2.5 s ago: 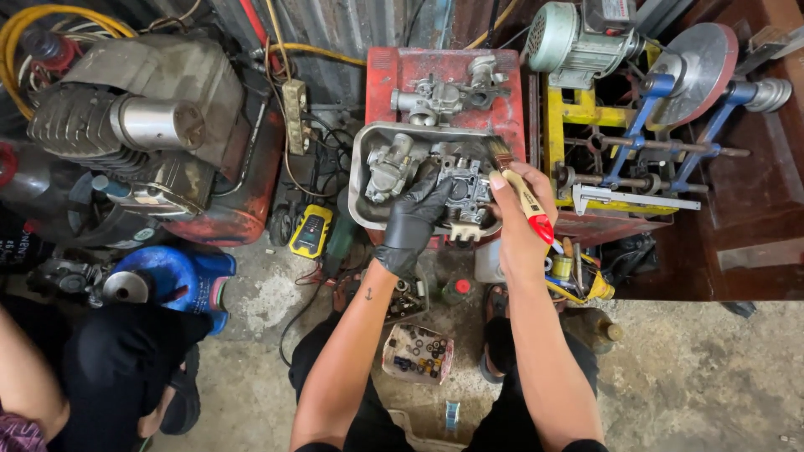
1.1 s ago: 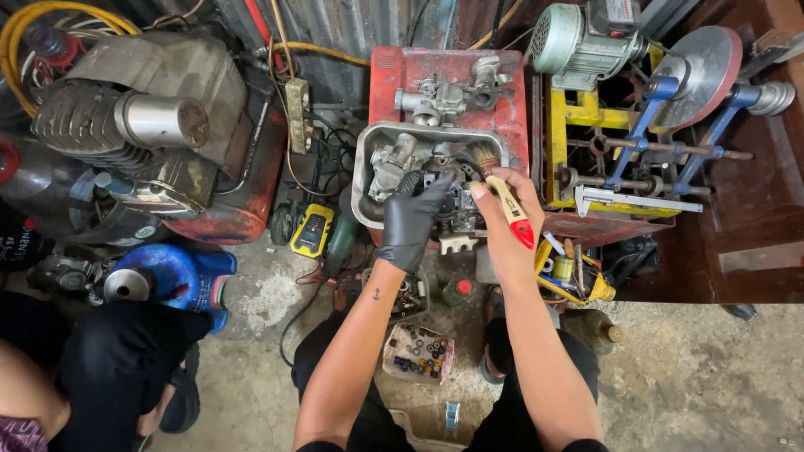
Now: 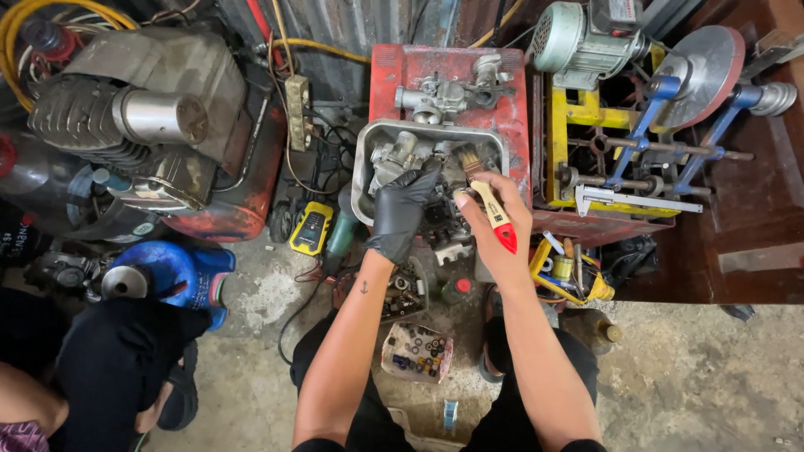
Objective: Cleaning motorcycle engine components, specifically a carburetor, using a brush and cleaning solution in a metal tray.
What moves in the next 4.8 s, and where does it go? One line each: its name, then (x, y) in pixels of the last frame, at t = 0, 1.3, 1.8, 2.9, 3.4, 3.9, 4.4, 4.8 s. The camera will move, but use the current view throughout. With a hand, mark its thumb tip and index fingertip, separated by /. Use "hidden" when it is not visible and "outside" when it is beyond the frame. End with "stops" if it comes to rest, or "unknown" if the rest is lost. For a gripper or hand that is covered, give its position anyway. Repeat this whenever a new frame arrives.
paintbrush with red-tipped wooden handle: (487, 200) (520, 195) (512, 195) (501, 192) (507, 191) (526, 185) (503, 187) (503, 186)
grey metal carburetor body: (445, 213) (467, 197) (454, 181) (460, 203) (459, 211) (473, 167) (451, 182) (450, 182)
left hand: (446, 176)/(434, 182) (463, 185)/(449, 165) (448, 193)/(433, 168) (436, 197)/(446, 184) (421, 185)/(432, 171) (459, 187)/(440, 166) (436, 184)/(425, 167) (445, 185)/(431, 166)
right hand: (461, 195)/(477, 176) (493, 178)/(510, 171) (487, 178)/(505, 171) (483, 179)/(487, 170) (482, 182)/(489, 168) (511, 172)/(520, 163) (489, 184)/(498, 170) (487, 184)/(497, 169)

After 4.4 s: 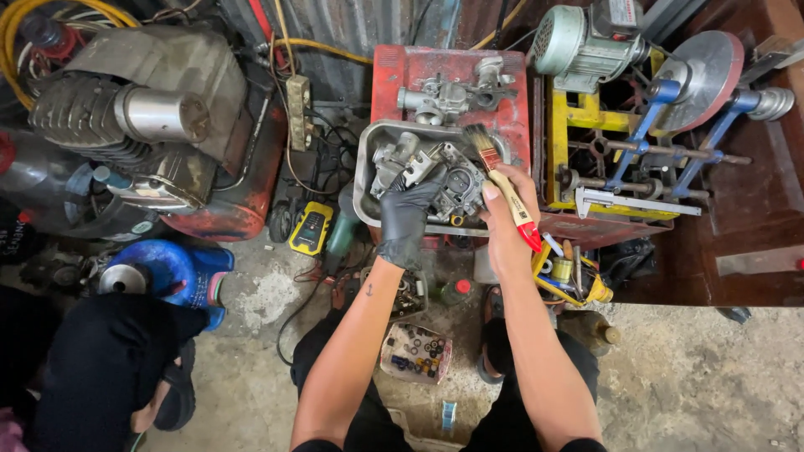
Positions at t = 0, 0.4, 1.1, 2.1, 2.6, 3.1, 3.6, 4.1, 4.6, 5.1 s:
left hand: (437, 185)/(426, 168) (446, 186)/(433, 167) (445, 192)/(437, 179) (443, 187)/(431, 173) (445, 192)/(439, 176) (439, 198)/(442, 175) (444, 192)/(438, 175) (452, 197)/(438, 177) (474, 195)/(441, 147) (470, 196)/(454, 152)

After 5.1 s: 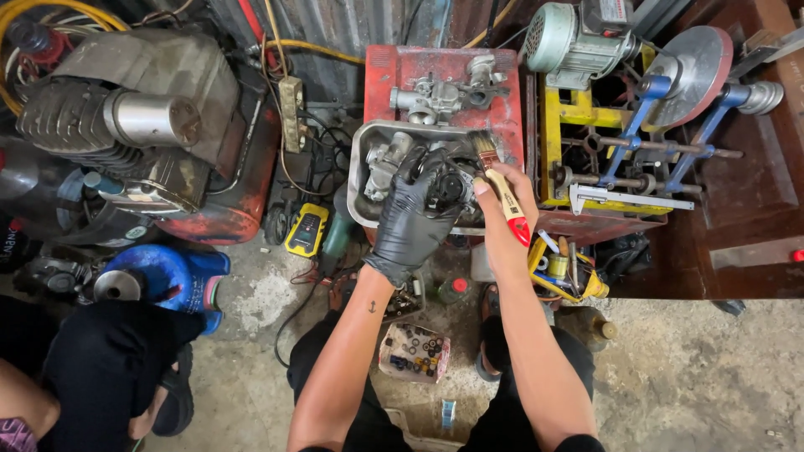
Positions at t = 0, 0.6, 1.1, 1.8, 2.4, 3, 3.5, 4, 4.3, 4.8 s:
left hand: (462, 194)/(445, 151) (468, 196)/(470, 174) (469, 196)/(472, 173) (468, 197)/(468, 177) (475, 198)/(472, 194) (464, 201)/(465, 194) (467, 205)/(463, 196) (466, 211)/(466, 191) stops

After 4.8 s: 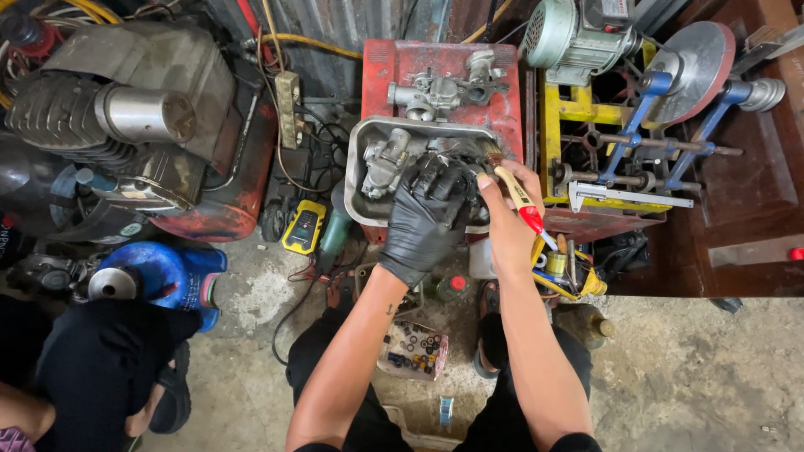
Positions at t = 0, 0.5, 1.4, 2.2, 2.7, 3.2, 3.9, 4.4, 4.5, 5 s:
left hand: (469, 210)/(466, 191) (469, 206)/(466, 192) (463, 192)/(461, 185) (449, 193)/(450, 192) (451, 186)/(448, 178) (442, 190)/(443, 185) (444, 201)/(435, 185) (441, 188)/(433, 175) stops

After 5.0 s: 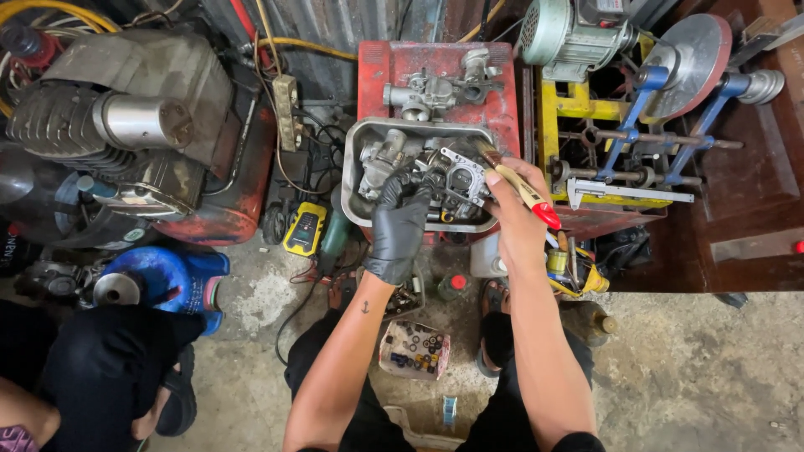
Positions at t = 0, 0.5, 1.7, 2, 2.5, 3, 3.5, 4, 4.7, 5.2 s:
left hand: (438, 187)/(427, 176) (431, 195)/(417, 183) (443, 196)/(426, 165) (432, 203)/(420, 175) (428, 184)/(411, 155) (471, 233)/(475, 191) (473, 229)/(472, 187) (474, 226)/(474, 186) (483, 228)/(481, 198) (475, 232)/(476, 189)

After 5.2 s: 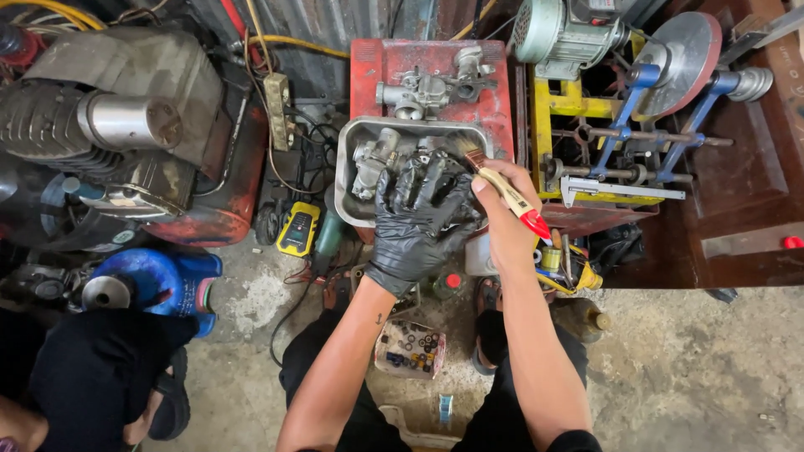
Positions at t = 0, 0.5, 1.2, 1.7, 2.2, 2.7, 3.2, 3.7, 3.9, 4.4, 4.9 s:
paintbrush with red-tipped wooden handle: (505, 187) (521, 181) (525, 180) (526, 180) (522, 180) (520, 182) (500, 186) (498, 186) (529, 184) (472, 215) (516, 179)
grey metal carburetor body: (446, 186) (456, 176) (460, 175) (459, 175) (457, 175) (455, 178) (443, 201) (433, 195) (419, 182) stops
left hand: (469, 230)/(469, 187) (470, 227)/(446, 173) (471, 222)/(438, 169) (469, 240)/(462, 185) (481, 229)/(475, 192) (474, 235)/(468, 199) (415, 175)/(392, 156) (399, 181)/(394, 168) (391, 170)/(377, 156) (408, 164)/(370, 152) (396, 171)/(384, 156)
right hand: (475, 176)/(489, 161) (496, 170)/(511, 157) (501, 173)/(515, 158) (500, 172)/(514, 156) (500, 168)/(516, 154) (497, 170)/(512, 155) (476, 178)/(485, 162) (480, 171)/(480, 159) (514, 175)/(514, 159) (454, 214)/(455, 196) (505, 177)/(501, 158)

